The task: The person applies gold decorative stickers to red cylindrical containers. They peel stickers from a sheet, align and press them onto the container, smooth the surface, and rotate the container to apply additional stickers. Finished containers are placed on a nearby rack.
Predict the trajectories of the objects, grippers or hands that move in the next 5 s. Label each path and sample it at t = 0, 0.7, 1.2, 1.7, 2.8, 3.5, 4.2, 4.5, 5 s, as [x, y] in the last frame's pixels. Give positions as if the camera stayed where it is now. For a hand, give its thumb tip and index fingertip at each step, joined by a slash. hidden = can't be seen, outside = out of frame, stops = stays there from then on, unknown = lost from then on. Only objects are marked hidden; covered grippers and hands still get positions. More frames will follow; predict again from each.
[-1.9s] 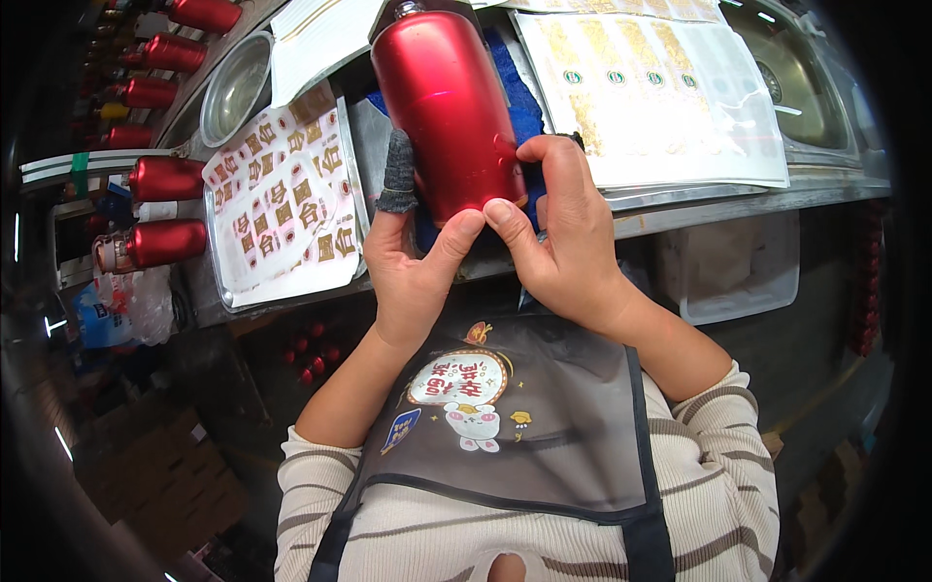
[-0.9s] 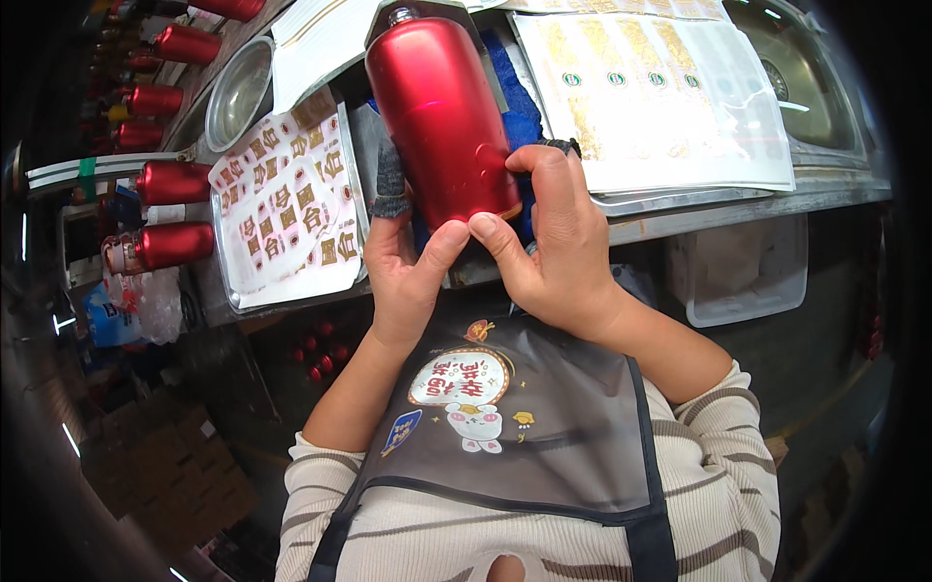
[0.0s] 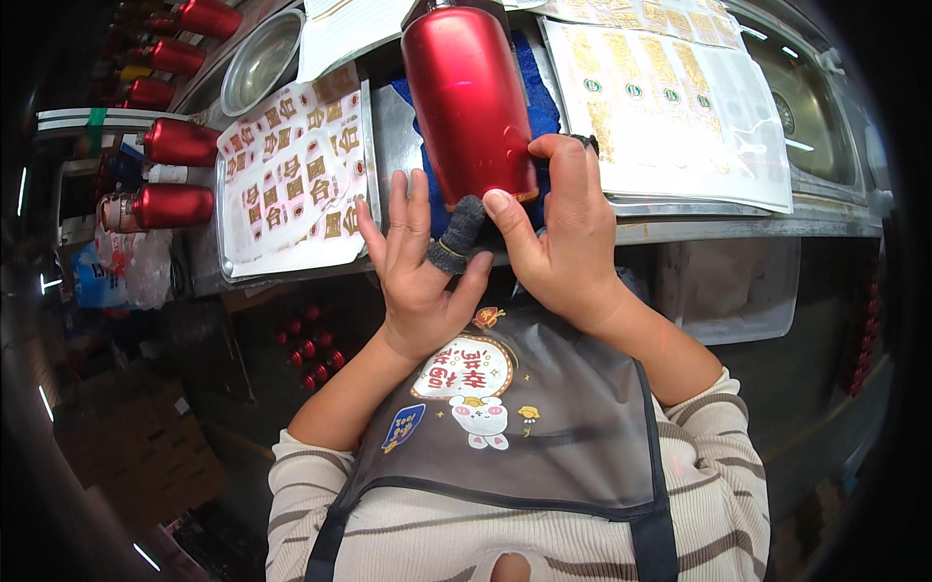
red metallic bottle: [469, 105] [457, 103] [469, 106] [462, 100] [474, 96] [482, 110] [486, 102] [488, 100] [475, 99]
dark blue squeegee card: hidden [552, 310] hidden hidden hidden [750, 62] [736, 75] [726, 140] [604, 103]
gold square-seal text sticker: hidden hidden hidden hidden hidden [725, 30] [683, 5] [589, 77] [486, 84]
left hand: [479, 257]/[470, 218] [484, 238]/[484, 202] [497, 200]/[441, 133] [488, 206]/[433, 129] [502, 198]/[458, 109] [517, 221]/[430, 113] [520, 214]/[436, 106] [524, 197]/[462, 99] [489, 171]/[427, 93]
right hand: [494, 196]/[534, 145] [554, 225]/[542, 199] [546, 244]/[535, 212] [525, 246]/[502, 234] [557, 242]/[543, 224] [729, 24]/[734, 21] [687, 5]/[696, 3] [617, 71]/[628, 55] [497, 58]/[503, 41]

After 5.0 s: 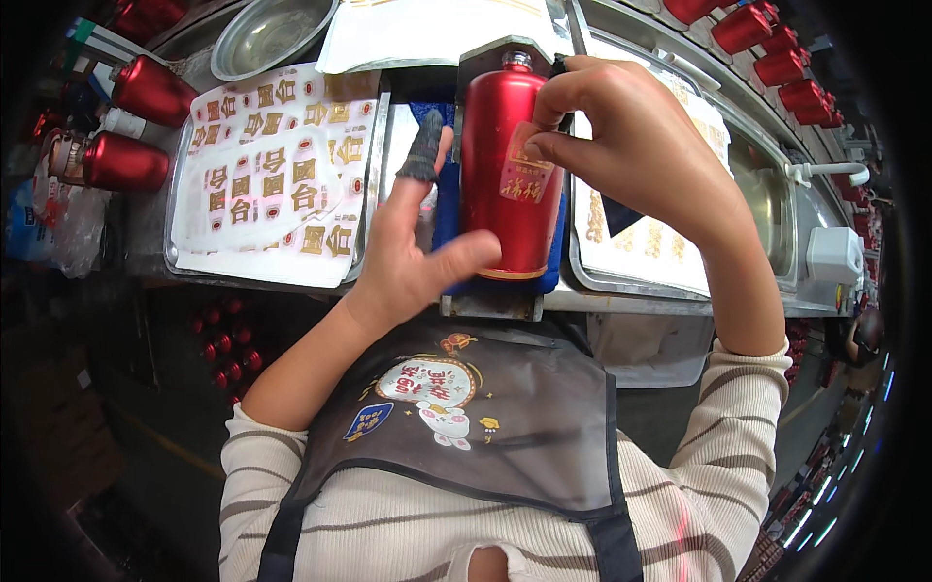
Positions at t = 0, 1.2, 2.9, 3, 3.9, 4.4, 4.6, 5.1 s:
dark blue squeegee card: [617, 215] [579, 264] [495, 278] [500, 243] [548, 270] [624, 281] [623, 277] [616, 297]
left hand: [504, 242]/[453, 138] [518, 172]/[492, 134] [444, 201]/[427, 113] [445, 216]/[416, 107] [522, 287]/[503, 164] [305, 181]/[299, 184] [209, 195]/[194, 189] [212, 189]/[192, 177]
right hand: [544, 143]/[553, 126] [534, 174]/[571, 139] [544, 218]/[541, 197] [531, 246]/[529, 222] [539, 224]/[564, 195] [610, 209]/[614, 195] [607, 207]/[607, 190] [604, 219]/[604, 203]

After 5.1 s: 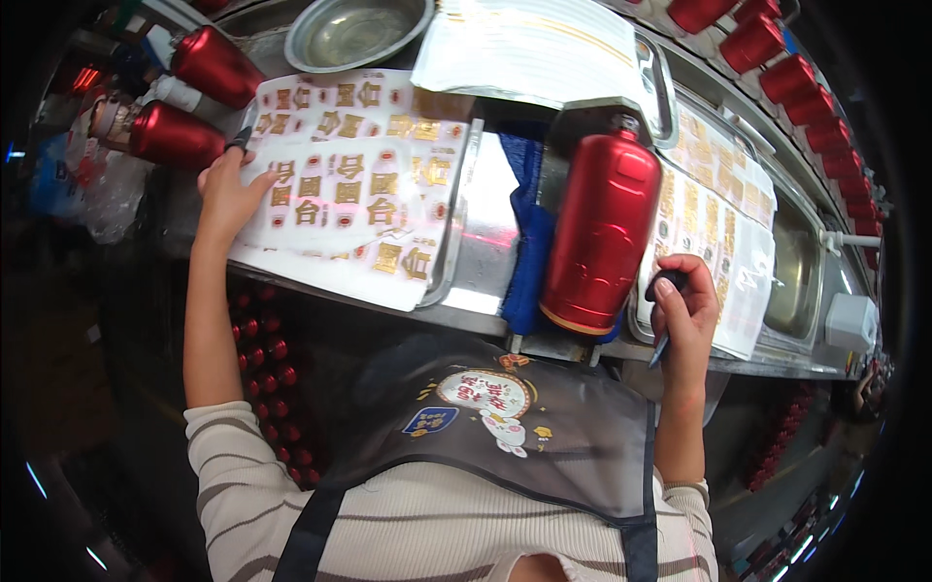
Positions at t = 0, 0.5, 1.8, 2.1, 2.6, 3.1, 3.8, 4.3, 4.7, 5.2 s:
dark blue squeegee card: [658, 349] [656, 345] [631, 396] [689, 365] [670, 247] [638, 309] [642, 306] [638, 307] [647, 309] [636, 288]
gold two-character sticker: [281, 191] [283, 184] [602, 314] [637, 302] [611, 223] stops
left hand: [272, 175]/[251, 157] [278, 165]/[256, 151] [517, 338]/[496, 239] [591, 310]/[594, 205] [604, 240]/[564, 165] [597, 250]/[559, 163] [603, 256]/[561, 156] [600, 255]/[559, 158] [594, 242]/[553, 155] [609, 195]/[573, 147]
right hand: [661, 278]/[662, 262] [656, 281]/[659, 263] [653, 319]/[655, 295] [671, 298]/[671, 278] [629, 187]/[619, 165] [605, 257]/[618, 178] [610, 254]/[625, 165] [606, 252]/[627, 162] [634, 230]/[662, 157] [633, 198]/[657, 173]

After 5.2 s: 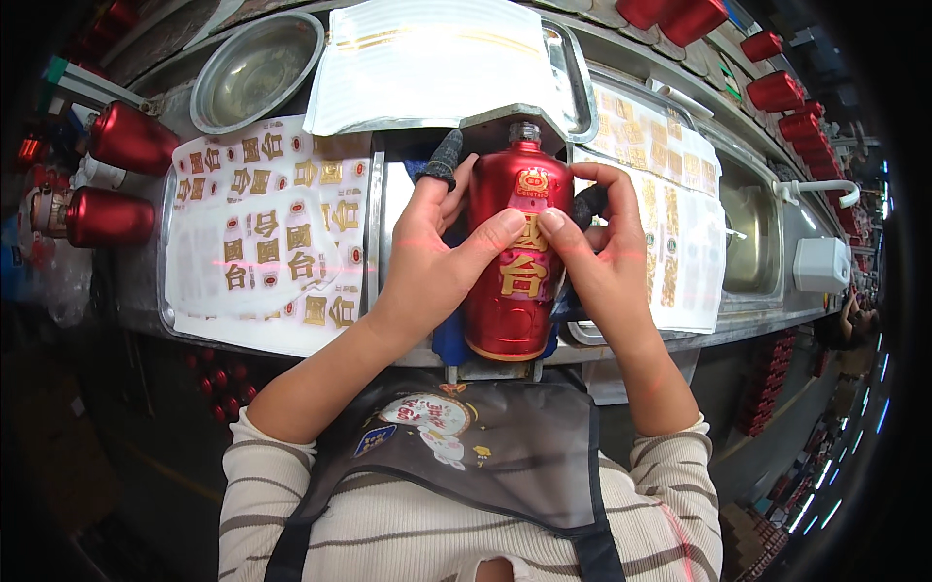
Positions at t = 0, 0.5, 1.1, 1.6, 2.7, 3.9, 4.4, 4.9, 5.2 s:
dark blue squeegee card: [566, 303] [563, 279] [570, 272] [569, 275] [575, 335] [547, 225] [605, 190] [595, 218] [595, 223]
left hand: [517, 216]/[479, 164] [522, 178]/[490, 165] [518, 169]/[497, 147] [536, 162]/[508, 148] [520, 280]/[467, 175] [523, 293]/[470, 178] [525, 283]/[519, 221] [497, 264]/[502, 220] [521, 216]/[503, 187]
right hand: [547, 210]/[576, 172] [533, 187]/[560, 169] [549, 176]/[557, 164] [543, 178]/[555, 163] [547, 270]/[579, 174] [555, 213]/[560, 182] [608, 175]/[626, 154] [600, 205]/[617, 182] [601, 208]/[618, 185]

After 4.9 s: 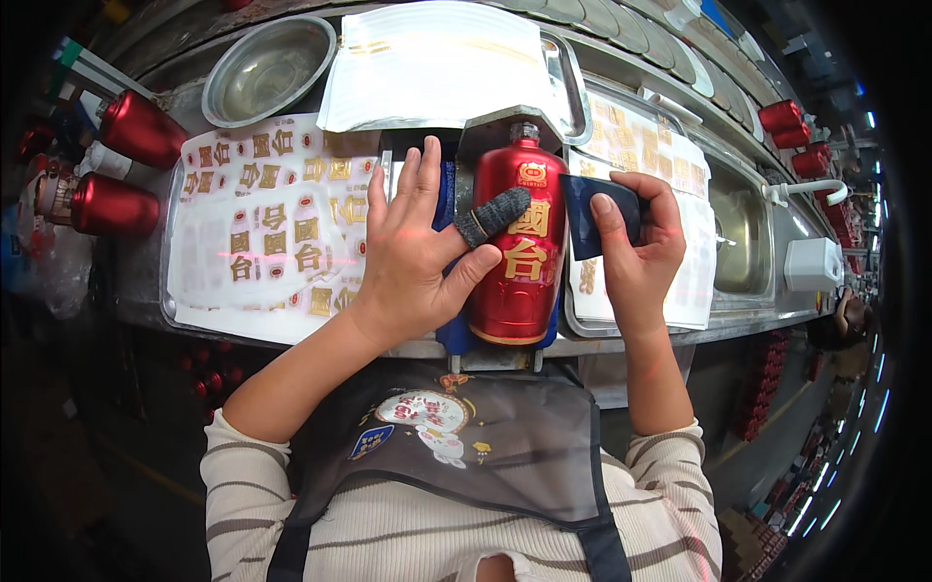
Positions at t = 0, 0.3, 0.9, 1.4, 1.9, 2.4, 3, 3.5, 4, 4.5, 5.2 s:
dark blue squeegee card: [591, 212] [591, 217] [504, 311] [586, 265] [594, 254] [554, 336] [559, 321] [568, 345] [547, 293] [553, 166] [547, 280]
left hand: [501, 254]/[504, 213] [523, 209]/[505, 183] [441, 324]/[445, 283] [513, 262]/[483, 195] [512, 283]/[520, 241] [493, 283]/[489, 244] [513, 256]/[499, 227] [506, 308]/[508, 276] [533, 197]/[502, 180] [448, 202]/[441, 233] [511, 256]/[480, 193]
right hand: [596, 200]/[611, 179] [597, 202]/[613, 181] [514, 340]/[497, 333] [594, 247]/[608, 236] [604, 239]/[613, 230] [523, 298]/[538, 274] [524, 295]/[554, 262] [571, 282]/[591, 253] [546, 285]/[567, 256] [556, 156]/[546, 141] [552, 282]/[573, 253]

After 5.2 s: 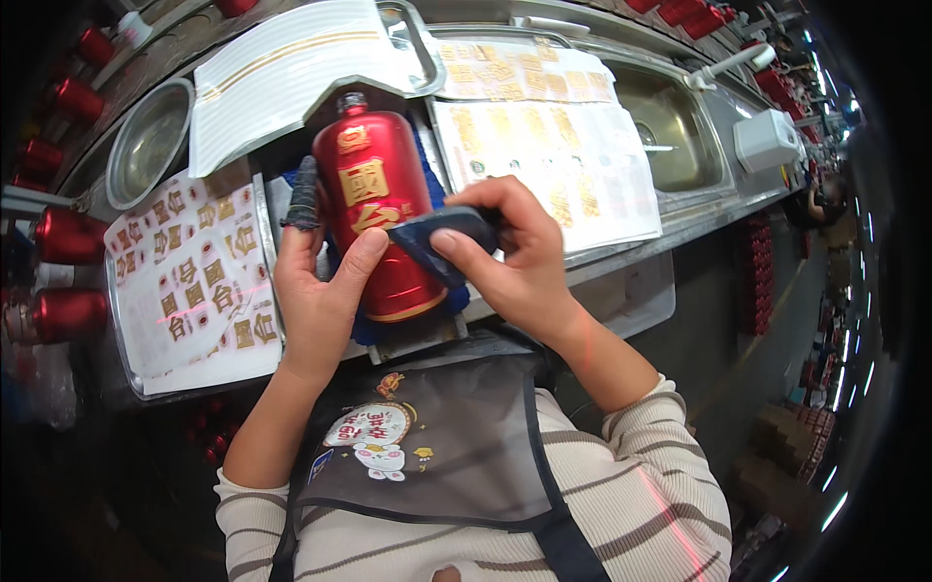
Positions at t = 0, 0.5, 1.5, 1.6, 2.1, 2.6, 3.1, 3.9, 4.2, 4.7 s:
dark blue squeegee card: [431, 242] [632, 219] hidden hidden [531, 299] [526, 297] [521, 297] [518, 297] [518, 296] [525, 288]
gold band sticker with green emblem: [577, 160] [577, 160] [548, 317] [484, 330] [413, 264] stops
left hand: [378, 230]/[337, 180] [311, 240]/[292, 194] [531, 326]/[516, 289] [431, 361]/[422, 323] [342, 274]/[327, 266] [348, 264]/[335, 260] [345, 266]/[333, 258] [338, 270]/[325, 262] [344, 268]/[331, 263] [348, 263]/[327, 228]
right hand: [437, 241]/[451, 202] [617, 177]/[652, 166] [572, 355]/[610, 299] [541, 323]/[559, 296] [458, 254]/[469, 246] [456, 250]/[466, 245] [452, 250]/[463, 246] [452, 249]/[463, 248] [451, 250]/[463, 247] [464, 232]/[470, 210]

